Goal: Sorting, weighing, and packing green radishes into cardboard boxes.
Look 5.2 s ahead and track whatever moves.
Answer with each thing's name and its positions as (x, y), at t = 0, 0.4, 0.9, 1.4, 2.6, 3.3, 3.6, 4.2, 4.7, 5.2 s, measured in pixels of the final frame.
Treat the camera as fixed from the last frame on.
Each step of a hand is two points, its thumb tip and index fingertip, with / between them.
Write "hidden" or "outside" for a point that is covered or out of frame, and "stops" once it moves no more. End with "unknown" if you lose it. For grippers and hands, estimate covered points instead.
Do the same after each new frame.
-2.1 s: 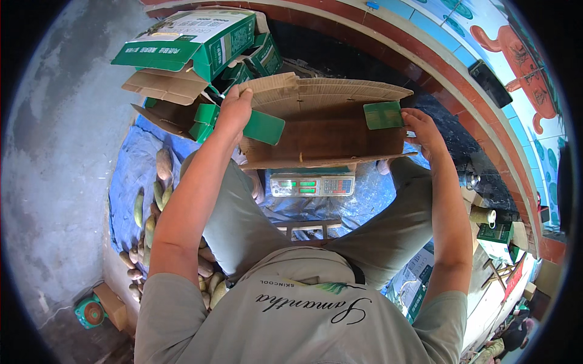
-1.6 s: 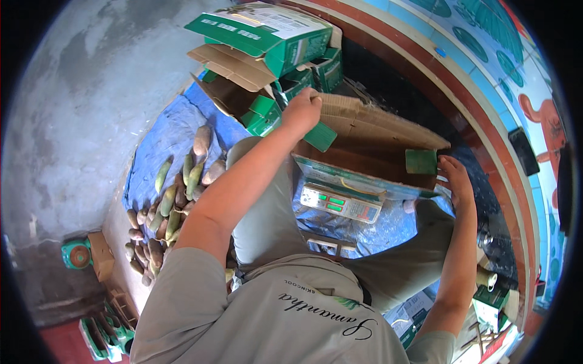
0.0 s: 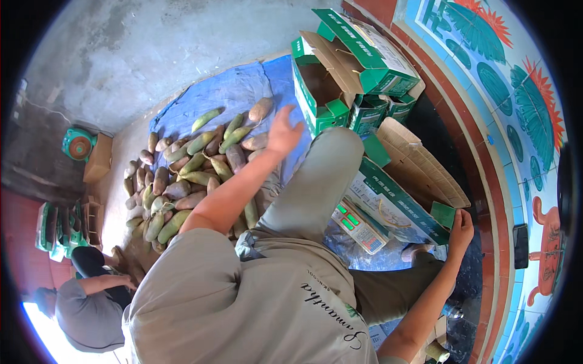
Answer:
long green radish: hidden (216, 237) (216, 237) (207, 239) (304, 94) (403, 156) (402, 163) hidden hidden hidden
left hand: (306, 125)/(298, 107) (228, 211)/(223, 204) (221, 245)/(221, 233) (227, 246)/(228, 238) (293, 97)/(276, 82) (402, 157)/(398, 129) (402, 173)/(404, 147) (394, 169)/(394, 168) (273, 135)/(274, 134) (227, 231)/(223, 225)
right hand: (462, 211)/(461, 211) (459, 208)/(460, 208) (462, 209)/(462, 209) (463, 208)/(461, 210) (426, 220)/(427, 212) (432, 213)/(431, 202) (434, 215)/(433, 205) stops

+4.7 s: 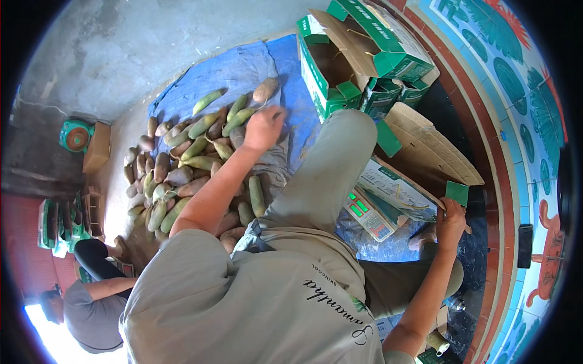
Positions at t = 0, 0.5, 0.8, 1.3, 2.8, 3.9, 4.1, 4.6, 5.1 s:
brownish radish: hidden (228, 248) (228, 248) (229, 260) (376, 112) hidden hidden hidden hidden
left hand: (284, 118)/(285, 117) (232, 217)/(228, 211) (235, 234)/(230, 225) (245, 239)/(242, 226) (364, 121)/(351, 96) (299, 112)/(297, 107) (252, 160)/(250, 158) (240, 241)/(240, 234) (251, 241)/(253, 231)

